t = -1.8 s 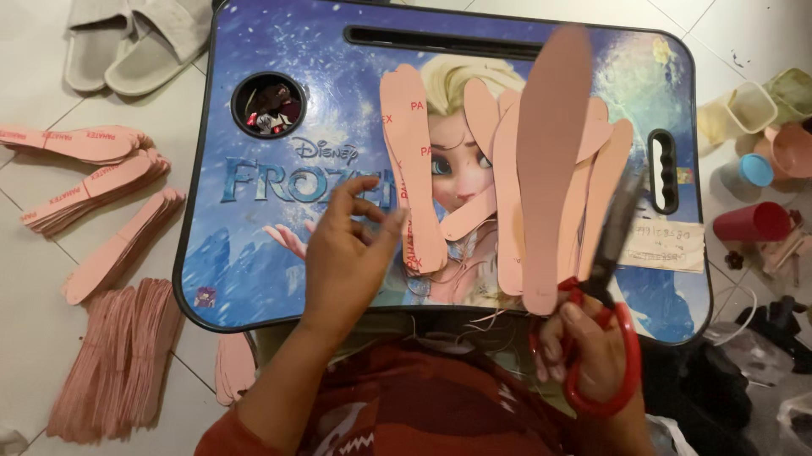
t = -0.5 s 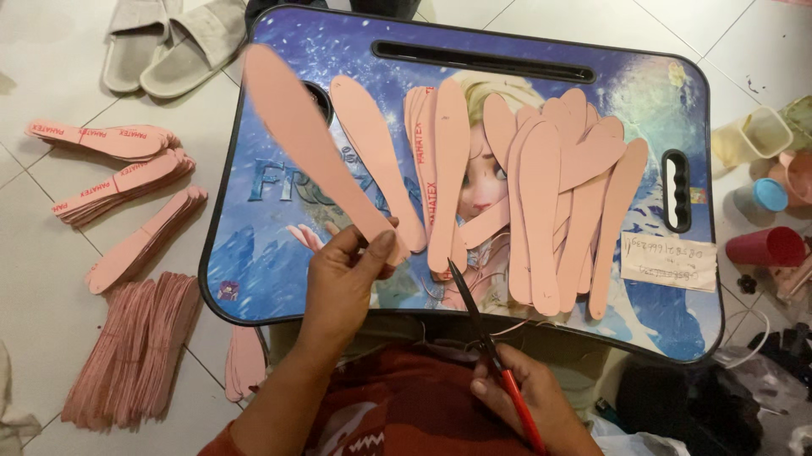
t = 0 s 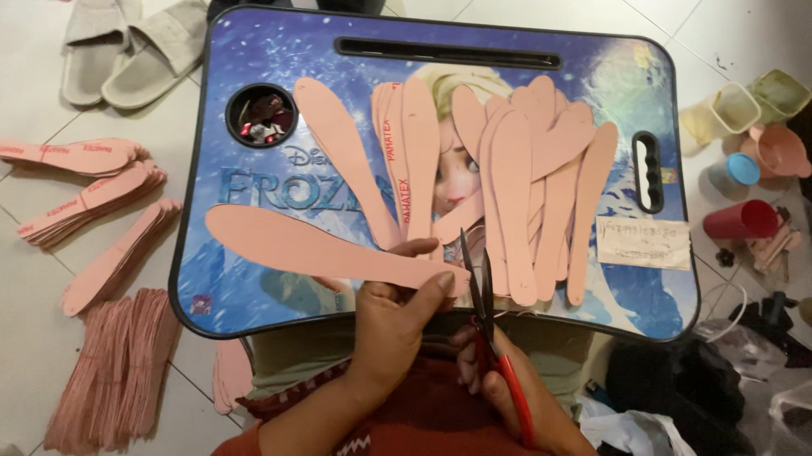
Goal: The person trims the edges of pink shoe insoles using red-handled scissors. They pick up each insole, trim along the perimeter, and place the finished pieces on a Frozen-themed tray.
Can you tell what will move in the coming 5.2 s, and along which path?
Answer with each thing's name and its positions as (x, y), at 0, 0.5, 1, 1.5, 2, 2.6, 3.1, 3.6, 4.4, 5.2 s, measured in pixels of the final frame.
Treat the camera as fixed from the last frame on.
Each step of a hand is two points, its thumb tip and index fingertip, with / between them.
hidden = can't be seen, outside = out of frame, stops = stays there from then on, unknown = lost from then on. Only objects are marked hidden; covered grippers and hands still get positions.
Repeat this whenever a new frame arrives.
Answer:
red-handled scissors: (487, 329) (526, 327) (547, 323) (554, 325) (555, 344) (637, 326) (613, 334) (574, 349) (576, 353) (597, 351)
pink insole: (336, 255) (388, 275) (411, 269) (428, 255) (431, 240) (500, 415) (483, 400) (491, 402) (492, 411) (468, 404)
left hand: (441, 280)/(436, 249) (498, 294)/(487, 269) (518, 292)/(509, 270) (531, 294)/(518, 262) (525, 301)/(503, 255) (561, 361)/(579, 341) (546, 335)/(544, 308) (543, 324)/(540, 295) (549, 336)/(545, 309) (530, 318)/(523, 291)
right hand: (491, 375)/(457, 337) (534, 371)/(496, 310) (560, 369)/(511, 321) (573, 361)/(531, 357) (568, 378)/(551, 372) (576, 348)/(582, 339) (592, 365)/(573, 343) (592, 395)/(534, 354) (596, 397)/(552, 379) (611, 383)/(576, 385)

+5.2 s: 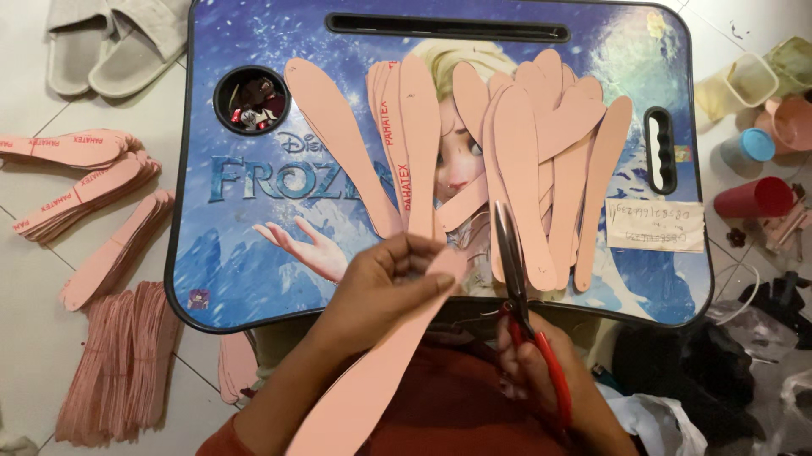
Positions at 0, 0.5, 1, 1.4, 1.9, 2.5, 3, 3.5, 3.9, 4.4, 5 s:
red-handled scissors: (520, 314) (510, 315) (683, 279) (645, 262) (522, 342) (519, 333) (518, 327) (519, 324) (521, 326) (526, 315) (529, 342)
pink insole: (378, 365) (407, 271) (496, 319) (485, 292) (486, 304) (488, 306) (492, 307) (496, 305) (495, 299) (509, 321) (498, 320)
left hand: (445, 279)/(444, 253) (387, 176)/(367, 160) (388, 311)/(400, 270) (487, 293)/(490, 272) (477, 286)/(467, 232) (480, 286)/(466, 237) (484, 285)/(469, 238) (487, 285)/(473, 241) (485, 275)/(470, 231) (496, 292)/(480, 251) (483, 271)/(473, 235)
right hand: (525, 344)/(502, 349) (476, 367)/(479, 347) (596, 305)/(618, 292) (600, 269)/(587, 261) (518, 367)/(508, 322) (507, 351)/(484, 314) (511, 355)/(490, 323) (511, 347)/(500, 358) (506, 360)/(489, 328) (504, 366)/(482, 326) (504, 363)/(486, 321)

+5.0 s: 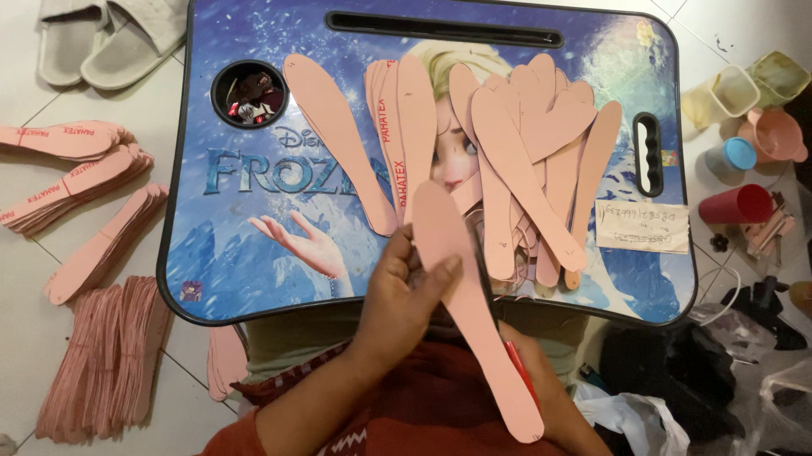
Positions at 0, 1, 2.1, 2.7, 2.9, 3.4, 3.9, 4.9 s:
red-handled scissors: (505, 336) (505, 335) (503, 329) (509, 329) (509, 325) (511, 322) (514, 327) (557, 317)
pink insole: (472, 312) (481, 335) (461, 366) (466, 366) (468, 365) (441, 370) (433, 371) (539, 165)
left hand: (458, 264)/(449, 229) (463, 273)/(459, 245) (470, 310)/(471, 255) (476, 308)/(477, 255) (478, 310)/(478, 255) (465, 312)/(478, 262) (467, 322)/(489, 276) (456, 188)/(409, 156)
right hand: (480, 356)/(465, 316) (478, 358)/(463, 326) (483, 356)/(477, 301) (496, 357)/(481, 298) (493, 348)/(473, 322) (497, 352)/(482, 341) (502, 357)/(500, 349) (538, 346)/(530, 341)

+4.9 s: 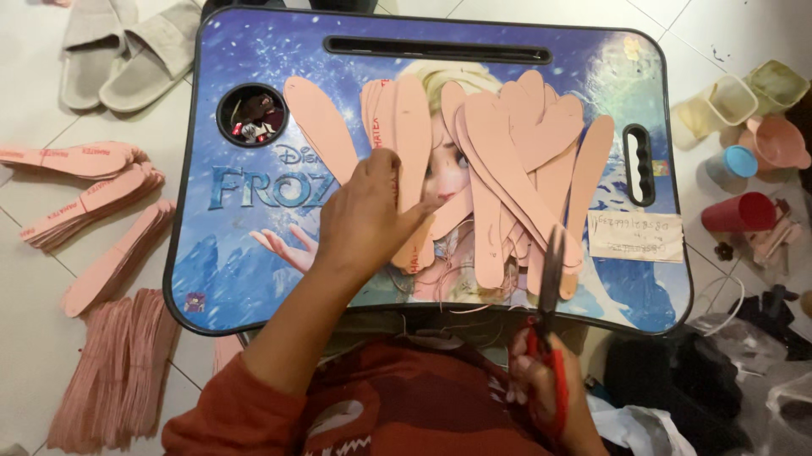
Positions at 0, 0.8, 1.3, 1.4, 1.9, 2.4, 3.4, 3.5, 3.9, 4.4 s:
red-handled scissors: (543, 329) (487, 327) (483, 323) (483, 324) (482, 326) (479, 323) (481, 323) (481, 323) (483, 323) (489, 328)
pink insole: (411, 165) (338, 236) (344, 277) (348, 279) (357, 298) (368, 320) (362, 319) (361, 317) (354, 304) (342, 294)
left hand: (435, 204)/(389, 173) (411, 231)/(399, 226) (453, 282)/(443, 262) (452, 284)/(441, 265) (458, 283)/(440, 265) (446, 287)/(448, 262) (438, 286)/(451, 257) (439, 286)/(450, 259) (439, 282)/(451, 259) (445, 281)/(456, 262)
right hand: (524, 359)/(517, 354) (484, 349)/(459, 341) (483, 352)/(453, 335) (486, 357)/(456, 330) (476, 353)/(457, 307) (476, 348)/(447, 328) (484, 348)/(455, 342) (484, 346)/(454, 344) (491, 349)/(461, 354) (491, 355)/(464, 351)

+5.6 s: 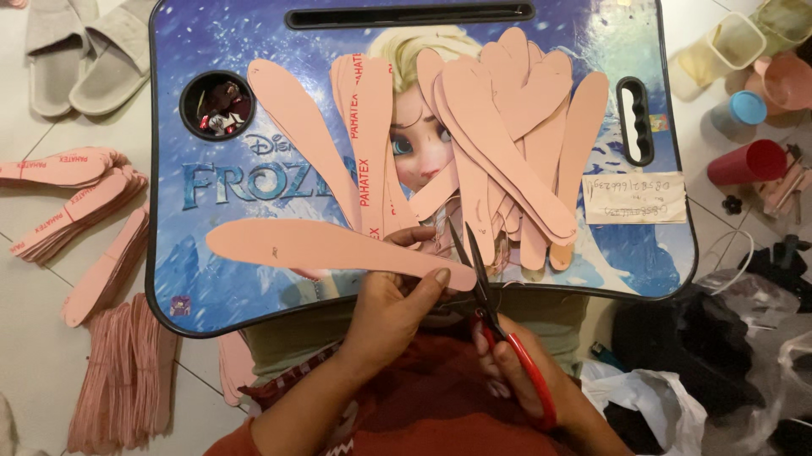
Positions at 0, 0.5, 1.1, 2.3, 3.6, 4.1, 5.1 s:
red-handled scissors: (491, 319) (494, 325) (521, 303) (635, 249) (483, 301) (483, 303) (489, 306)
pink insole: (340, 250) (349, 232) (453, 276) (504, 157) stops
pink insole with red PAHATEX print: (370, 155) (370, 155) (370, 155) (373, 161) (316, 245) (335, 279) (443, 361)
left hand: (443, 274)/(432, 232) (444, 277)/(442, 255) (476, 362)/(479, 342) (381, 233)/(345, 180) (421, 245)/(427, 228) (446, 270)/(444, 244) (448, 267)/(450, 250)
right hand: (498, 345)/(482, 355) (495, 345)/(497, 365) (480, 344)/(495, 329) (567, 259)/(570, 271) (480, 338)/(455, 309) (480, 336)/(455, 305) (481, 332)/(465, 304)

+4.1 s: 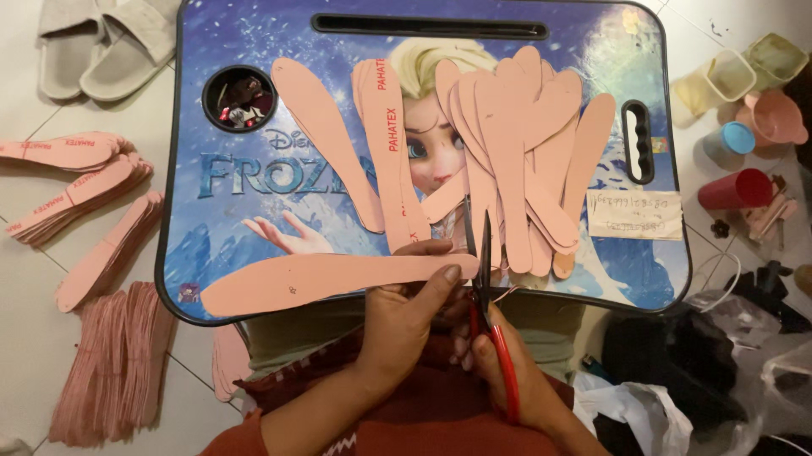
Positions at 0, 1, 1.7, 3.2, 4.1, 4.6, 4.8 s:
red-handled scissors: (482, 308) (487, 311) (483, 321) (480, 326) (481, 331) stops
pink insole with red PAHATEX print: (340, 276) (441, 362) (409, 379) (370, 379) (360, 376) stops
left hand: (450, 273)/(448, 248) (451, 270)/(453, 255) (454, 289)/(458, 268) (448, 295)/(451, 287) (451, 298)/(450, 292) (451, 299)/(449, 298) (450, 307)/(450, 302)
right hand: (479, 339)/(454, 309) (479, 336)/(464, 309) (483, 351)/(456, 309) (488, 351)/(476, 358) (483, 368)/(465, 316) (485, 362)/(475, 355) (490, 364)/(486, 362)

